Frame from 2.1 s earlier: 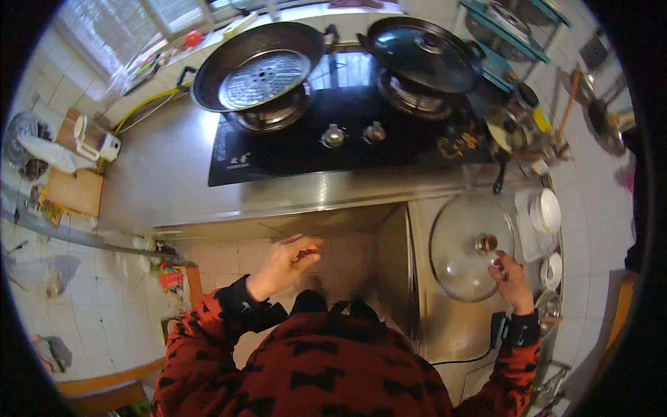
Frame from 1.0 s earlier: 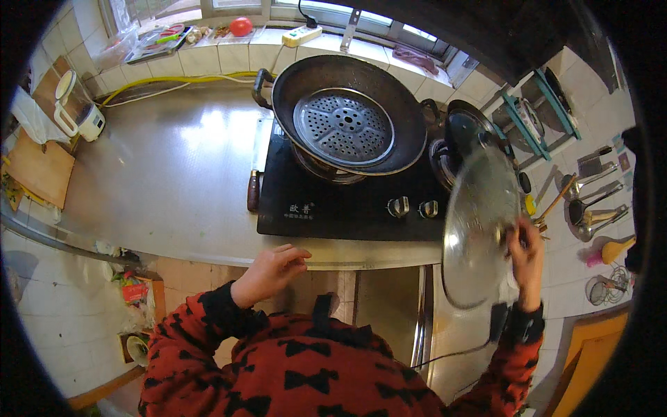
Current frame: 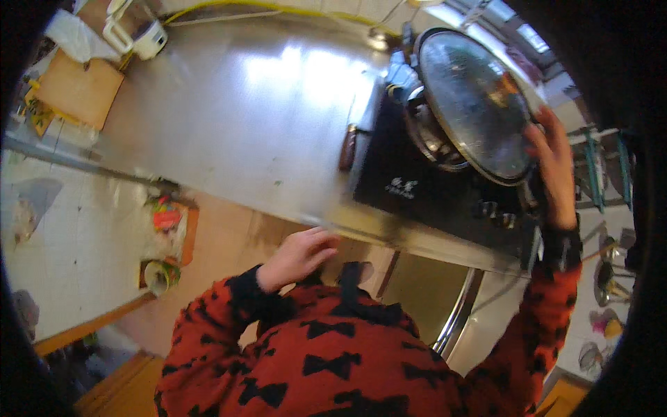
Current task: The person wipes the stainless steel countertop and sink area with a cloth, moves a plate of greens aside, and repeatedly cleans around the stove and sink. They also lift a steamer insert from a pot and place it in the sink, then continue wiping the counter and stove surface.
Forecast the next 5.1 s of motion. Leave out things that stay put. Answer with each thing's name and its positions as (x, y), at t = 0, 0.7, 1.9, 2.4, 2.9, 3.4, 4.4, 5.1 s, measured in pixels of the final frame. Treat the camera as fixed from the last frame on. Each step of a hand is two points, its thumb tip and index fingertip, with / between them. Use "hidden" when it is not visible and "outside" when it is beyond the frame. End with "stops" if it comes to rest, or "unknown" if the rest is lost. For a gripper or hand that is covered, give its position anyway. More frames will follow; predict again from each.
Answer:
beige cleaning cloth: hidden outside outside outside outside outside (456, 370) outside
left hand: (334, 252)/(337, 239) (414, 311)/(421, 307) (419, 404)/(421, 401) outside outside outside (345, 395)/(351, 390) outside
right hand: (535, 131)/(542, 109) (451, 387)/(458, 382) outside outside outside outside (442, 362)/(454, 362) outside

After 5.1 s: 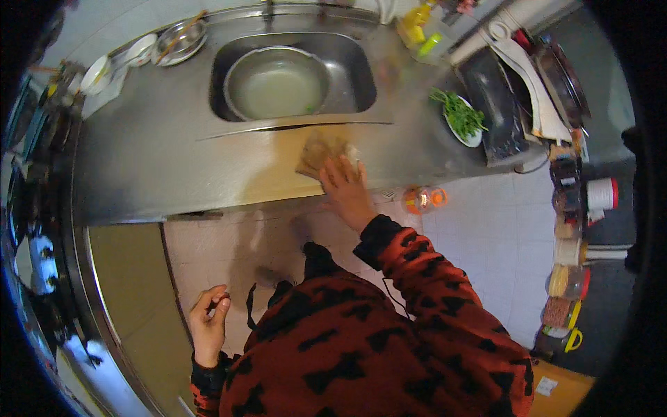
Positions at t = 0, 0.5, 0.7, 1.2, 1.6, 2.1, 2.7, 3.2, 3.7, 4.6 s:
beige cleaning cloth: (325, 155) (434, 152) (450, 166) (382, 133) (411, 122) (387, 56) (321, 20) (227, 35) (197, 98) (194, 149)
left hand: (226, 299)/(223, 291) (245, 271)/(243, 261) (234, 276)/(230, 267) (212, 296)/(207, 286) (199, 294)/(197, 288) (196, 258)/(193, 252) (198, 268)/(193, 263) (192, 282)/(186, 278) (154, 312)/(148, 303) (106, 280)/(104, 272)
right hand: (329, 205)/(325, 170) (434, 187)/(434, 161) (447, 180)/(447, 157) (388, 161)/(398, 139) (389, 139)/(406, 128) (378, 67)/(380, 61) (321, 36)/(318, 27) (235, 56)/(226, 48) (216, 120)/(204, 111) (211, 55)/(210, 56)

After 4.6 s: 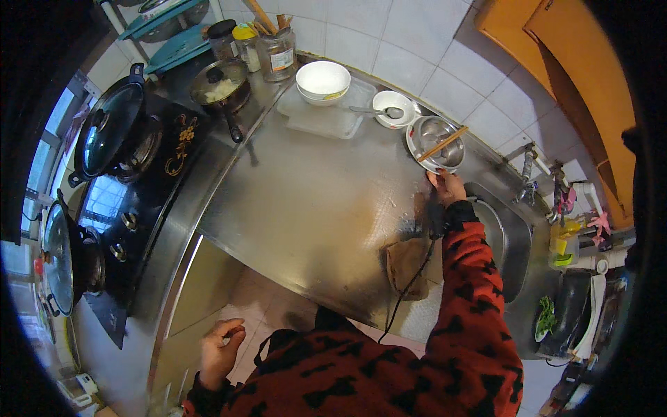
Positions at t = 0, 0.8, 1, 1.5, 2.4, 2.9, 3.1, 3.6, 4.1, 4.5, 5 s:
beige cleaning cloth: (411, 267) (411, 267) (411, 267) (411, 267) (411, 267) (411, 267) (411, 267) (410, 263) (410, 260) (454, 210) (454, 141)
plate with steel bowl and chopsticks: (436, 144) (429, 134) (429, 134) (429, 134) (429, 134) (436, 139) (429, 136) (396, 116) stops
small white bowl with spoon: (393, 108) (393, 108) (398, 110) (358, 66) (325, 78) stops
left hand: (241, 335)/(238, 323) (200, 285)/(202, 274) (197, 283)/(198, 271) (199, 270)/(201, 260) (196, 271)/(198, 261) (204, 270)/(206, 259) (206, 271)/(208, 260) (202, 273)/(204, 262) (210, 265)/(215, 253) (215, 261)/(218, 253) (218, 275)/(219, 265)
right hand: (439, 167)/(435, 165) (400, 135)/(394, 134) (402, 124)/(395, 124) (378, 84)/(372, 90) (402, 162)/(396, 160) (440, 170)/(438, 167) (435, 165)/(432, 163) (407, 146)/(400, 152) (411, 282)/(418, 266) (453, 225)/(451, 217) (443, 158)/(442, 144)

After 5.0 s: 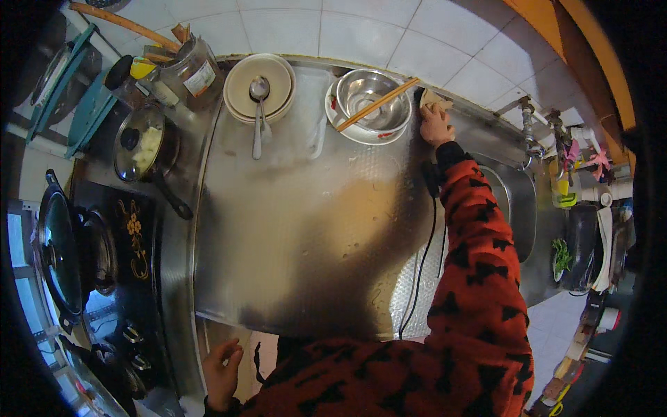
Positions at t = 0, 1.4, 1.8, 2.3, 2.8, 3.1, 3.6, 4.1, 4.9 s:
beige cleaning cloth: (434, 103) (313, 197) (282, 196) (195, 271) (397, 268) (318, 300) (494, 288) (433, 245) (495, 296)
left hand: (240, 353)/(235, 341) (229, 373)/(224, 363) (221, 381)/(215, 370) (225, 396)/(220, 388) (236, 402)/(232, 393) (262, 403)/(259, 394) (284, 403)/(283, 394) (306, 397)/(305, 389) (318, 399)/(317, 390)
right hand: (425, 126)/(421, 109) (335, 223)/(314, 204) (303, 212)/(291, 195) (232, 289)/(205, 274) (380, 274)/(385, 255) (332, 318)/(326, 305) (476, 288)/(484, 275) (409, 261)/(407, 241) (482, 293)/(490, 282)

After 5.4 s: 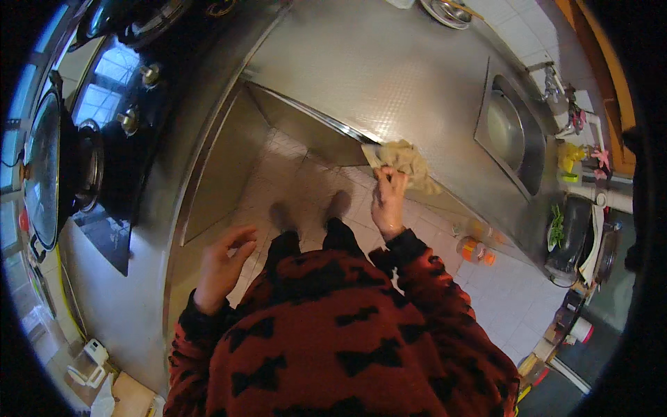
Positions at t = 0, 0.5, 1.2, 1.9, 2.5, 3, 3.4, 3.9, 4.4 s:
beige cleaning cloth: (401, 164) (392, 161) (457, 153) (313, 58) (378, 63) (469, 38) (484, 43) (483, 139) (536, 214)
left hand: (254, 246)/(254, 228) (224, 251)/(224, 235) (281, 224)/(284, 207) (262, 208)/(261, 192) (243, 182)/(245, 169) (327, 183)/(323, 172) (341, 203)/(332, 193) (364, 201)/(364, 189) (438, 209)/(436, 199)
right hand: (382, 186)/(378, 166) (379, 176)/(380, 160) (481, 179)/(491, 166) (293, 115)/(302, 82) (366, 108)/(368, 86) (453, 53)/(456, 44) (461, 50)/(469, 47) (447, 162)/(453, 144) (513, 220)/(520, 214)

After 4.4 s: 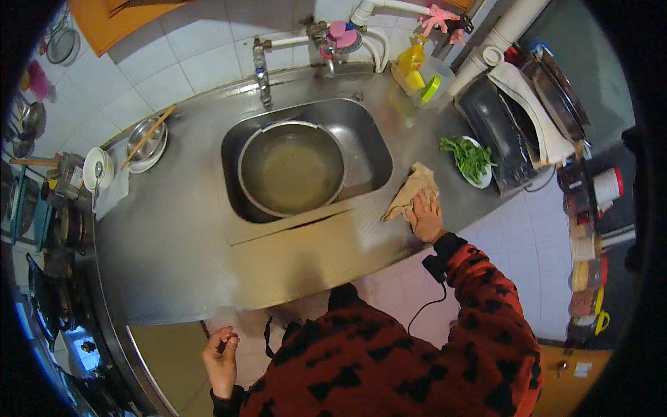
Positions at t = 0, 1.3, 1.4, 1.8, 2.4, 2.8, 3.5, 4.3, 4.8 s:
beige cleaning cloth: (413, 191) (242, 242) (235, 240) (194, 172) (173, 167) (162, 185) (162, 185) (162, 185) hidden
left hand: (234, 340)/(231, 332) (215, 405)/(209, 399) (214, 406)/(208, 400) (174, 402)/(170, 398) outside outside outside outside outside
right hand: (404, 213)/(412, 194) (266, 266)/(261, 238) (256, 263)/(252, 236) (204, 189)/(193, 170) (193, 186)/(186, 164) (173, 253)/(158, 227) (101, 301)/(85, 284) (99, 230)/(103, 221) (110, 208)/(111, 198)

